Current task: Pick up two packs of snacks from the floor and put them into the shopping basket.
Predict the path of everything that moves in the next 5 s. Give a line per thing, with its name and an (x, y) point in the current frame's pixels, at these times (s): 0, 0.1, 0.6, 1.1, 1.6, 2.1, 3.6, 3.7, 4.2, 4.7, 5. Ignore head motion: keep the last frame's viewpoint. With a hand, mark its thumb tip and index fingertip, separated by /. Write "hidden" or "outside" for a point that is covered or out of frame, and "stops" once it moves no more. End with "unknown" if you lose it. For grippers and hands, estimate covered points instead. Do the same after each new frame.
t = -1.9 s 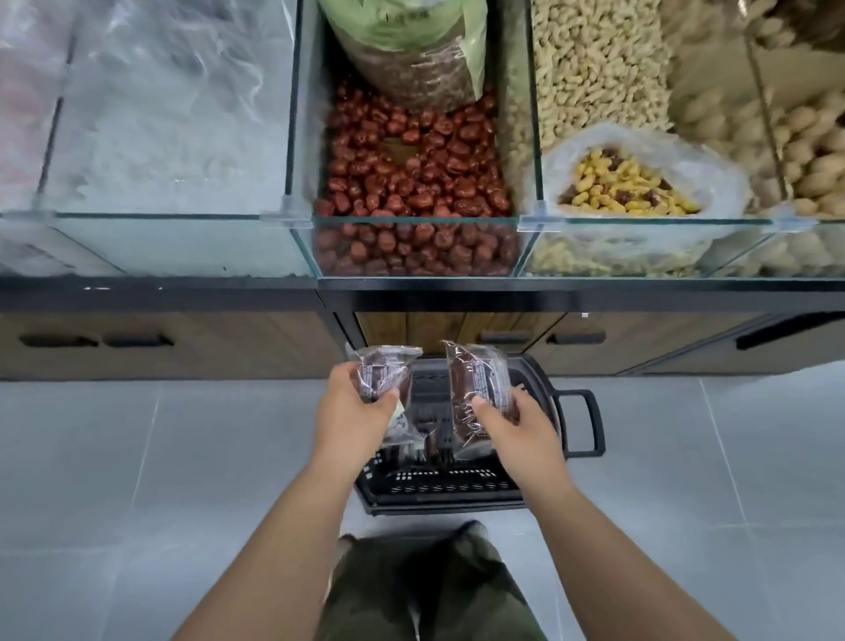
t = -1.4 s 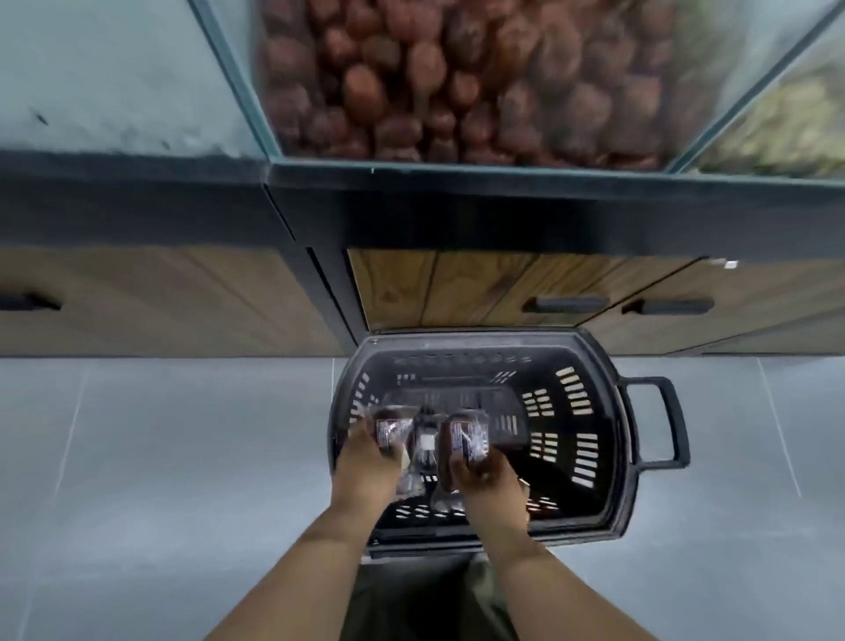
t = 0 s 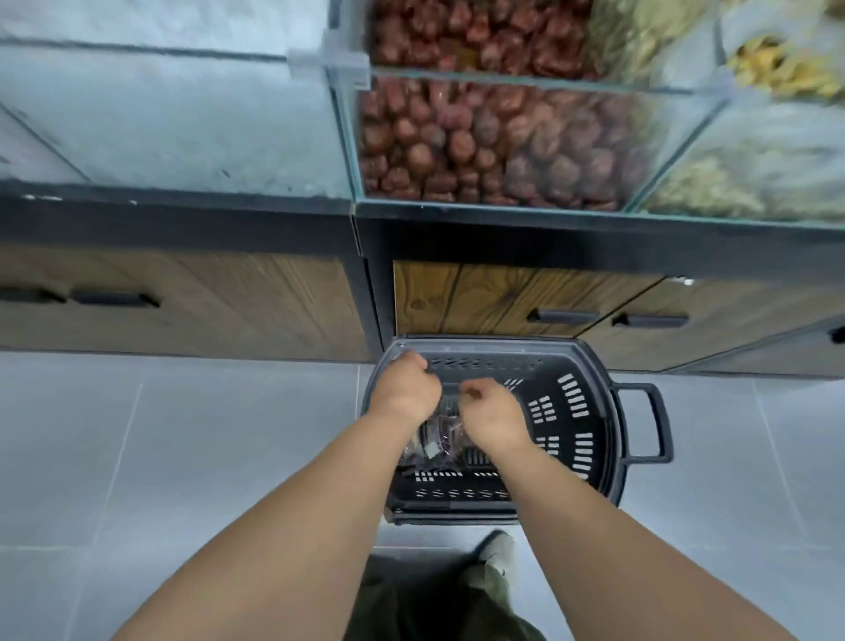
left hand: (423, 373)/(423, 362) (428, 356)/(427, 346) unknown

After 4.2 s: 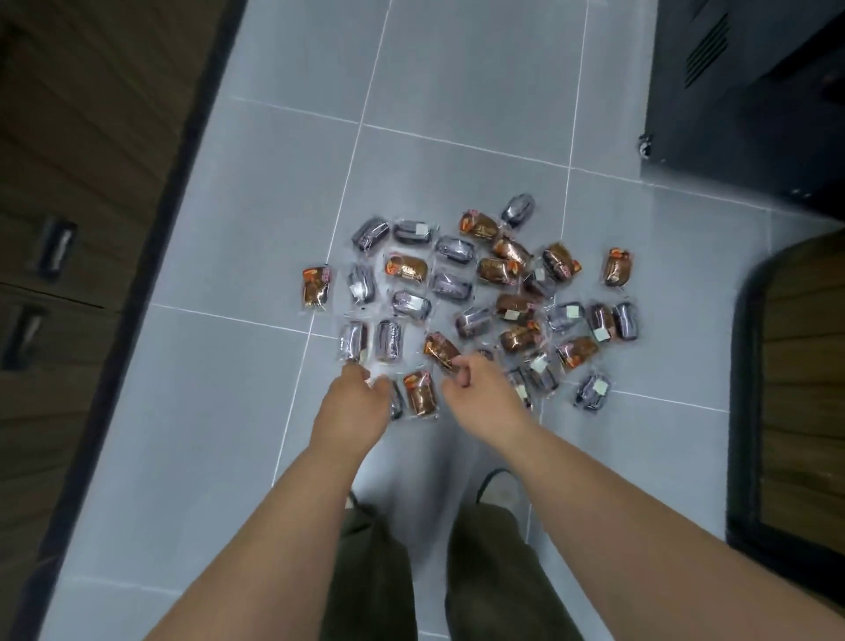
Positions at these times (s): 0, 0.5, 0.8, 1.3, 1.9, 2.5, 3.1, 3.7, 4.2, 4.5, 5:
dark wrapped snack cake: (395, 400) (395, 400) (382, 391) (384, 395) (380, 265) hidden hidden hidden hidden hidden hidden
brown snack cake with orange label: (420, 393) (420, 393) (418, 385) (423, 391) (541, 283) hidden hidden hidden hidden hidden hidden
left hand: (376, 372)/(365, 376) (401, 402)/(389, 387) (408, 395)/(385, 377) (402, 404)/(370, 388) (437, 312)/(346, 198) unknown
right hand: (442, 374)/(447, 361) (424, 399)/(438, 375) (408, 396)/(428, 375) (412, 399)/(432, 381) (519, 298)/(576, 222) unknown

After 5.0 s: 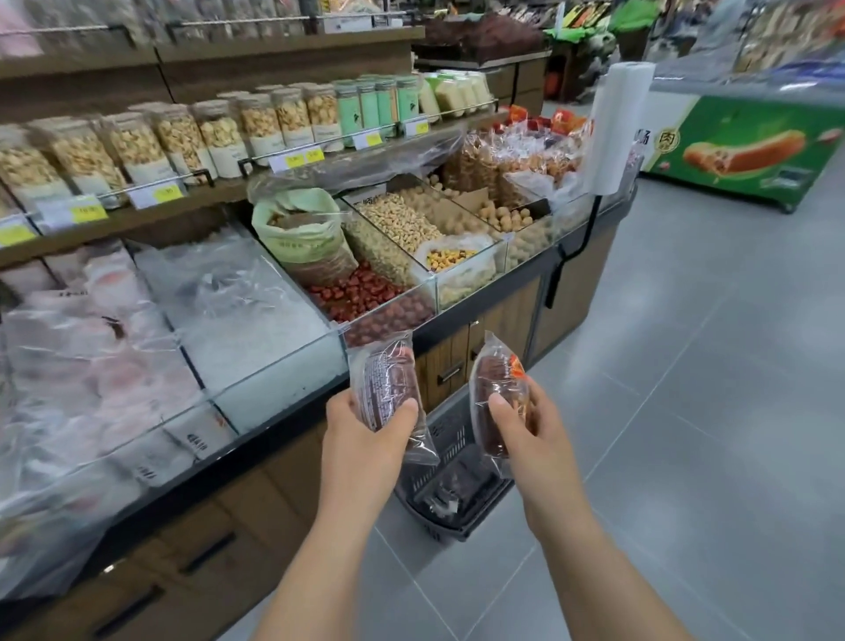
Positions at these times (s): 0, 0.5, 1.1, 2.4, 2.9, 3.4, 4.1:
dark wrapped snack cake: (389, 390) (477, 337) (435, 346) (437, 479) (433, 493) hidden hidden
brown snack cake with orange label: (499, 397) (542, 334) (483, 329) (455, 465) (449, 480) hidden hidden
left hand: (409, 397)/(363, 387) (495, 338)/(457, 336) (448, 345)/(422, 347) (451, 481)/(433, 485) (448, 497)/(433, 506) (426, 451)/(418, 448) (413, 315)/(412, 319)
right hand: (490, 395)/(507, 369) (540, 329)/(539, 314) (479, 327)/(478, 320) (452, 475)/(463, 472) (453, 491)/(453, 482) (451, 437)/(440, 441) (432, 302)/(420, 306)

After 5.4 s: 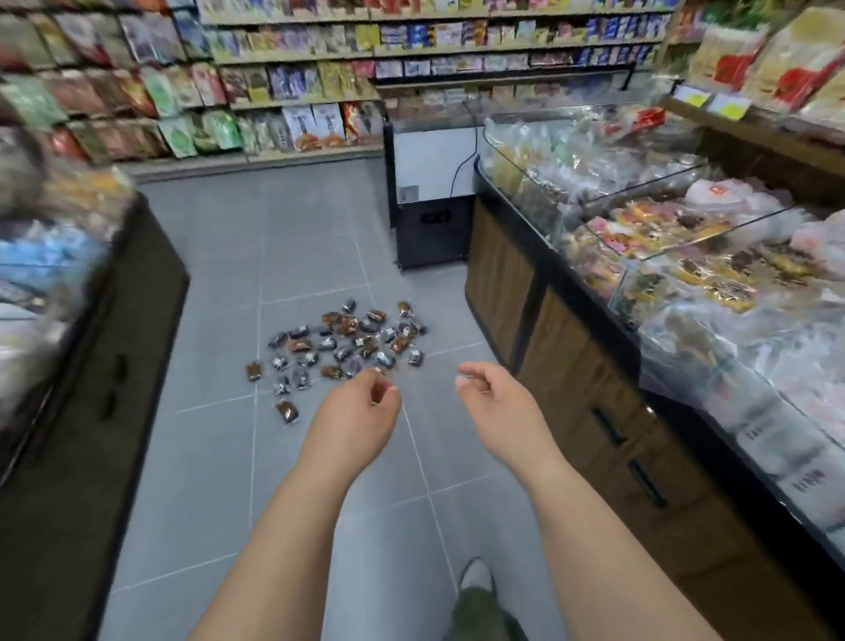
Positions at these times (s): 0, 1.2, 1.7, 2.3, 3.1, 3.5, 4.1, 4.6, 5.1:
dark snack cake with pale sticker: (281, 386) (281, 386) (281, 386) (281, 386) (281, 386) (281, 383) (275, 374) (248, 305) (218, 198)
dark wrapped snack cake: (301, 378) (301, 378) (301, 378) (301, 378) (301, 378) (296, 377) (294, 368) (269, 300) (242, 195)
left hand: (392, 382)/(392, 388) (183, 229)/(184, 234) (188, 221)/(188, 225) (217, 238)/(217, 241) (267, 348)/(259, 352) (287, 375)/(272, 374) (279, 369)/(263, 369) (254, 294)/(237, 303) (222, 193)/(204, 193)
right hand: (460, 377)/(456, 364) (227, 215)/(232, 217) (222, 210)/(226, 214) (240, 231)/(246, 236) (279, 342)/(290, 336) (286, 373)/(296, 365) (286, 365)/(294, 353) (257, 298)/(270, 284) (226, 195)/(241, 174)

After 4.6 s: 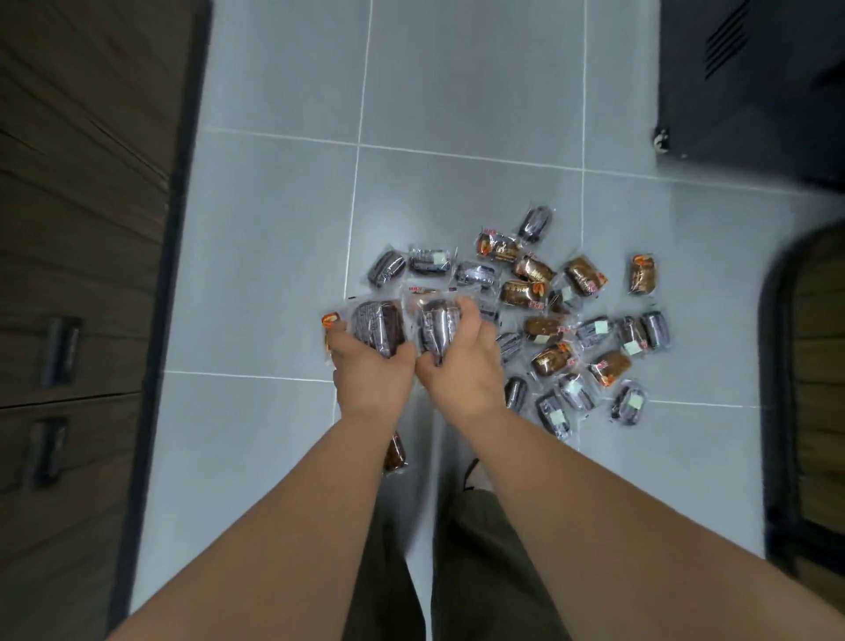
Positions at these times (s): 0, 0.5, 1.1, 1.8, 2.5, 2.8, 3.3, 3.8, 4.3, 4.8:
dark snack cake with pale sticker: (378, 326) hidden hidden hidden hidden hidden hidden hidden hidden outside

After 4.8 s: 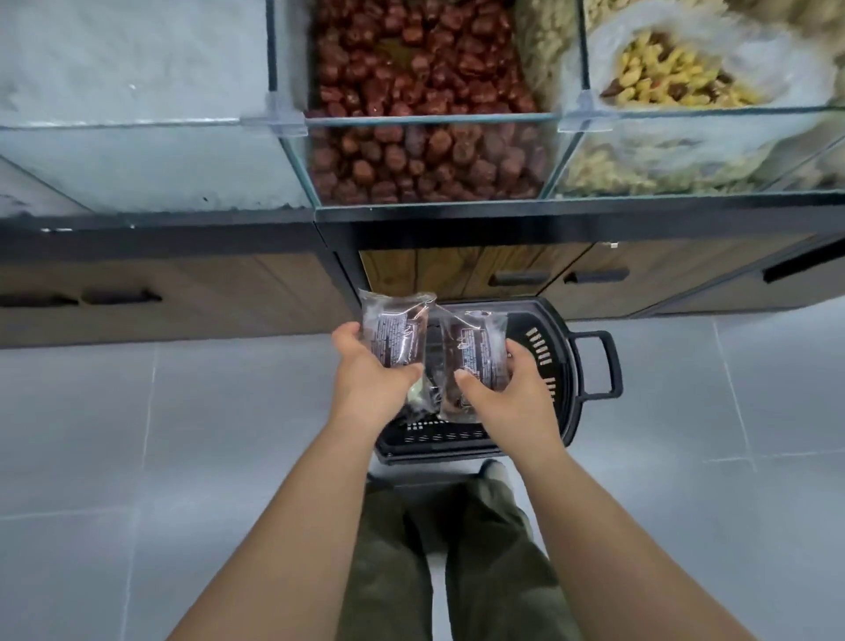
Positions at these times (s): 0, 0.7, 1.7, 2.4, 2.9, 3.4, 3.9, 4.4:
dark snack cake with pale sticker: (395, 338) (405, 390) hidden hidden hidden hidden hidden hidden
dark wrapped snack cake: (475, 357) (441, 394) hidden hidden hidden hidden hidden hidden
left hand: (420, 364)/(365, 323) (418, 405)/(389, 393) (390, 374)/(396, 370) (268, 369)/(290, 372) outside unknown
right hand: (450, 369)/(490, 341) (430, 408)/(453, 382) (420, 378)/(420, 360) (367, 364)/(367, 292) unknown

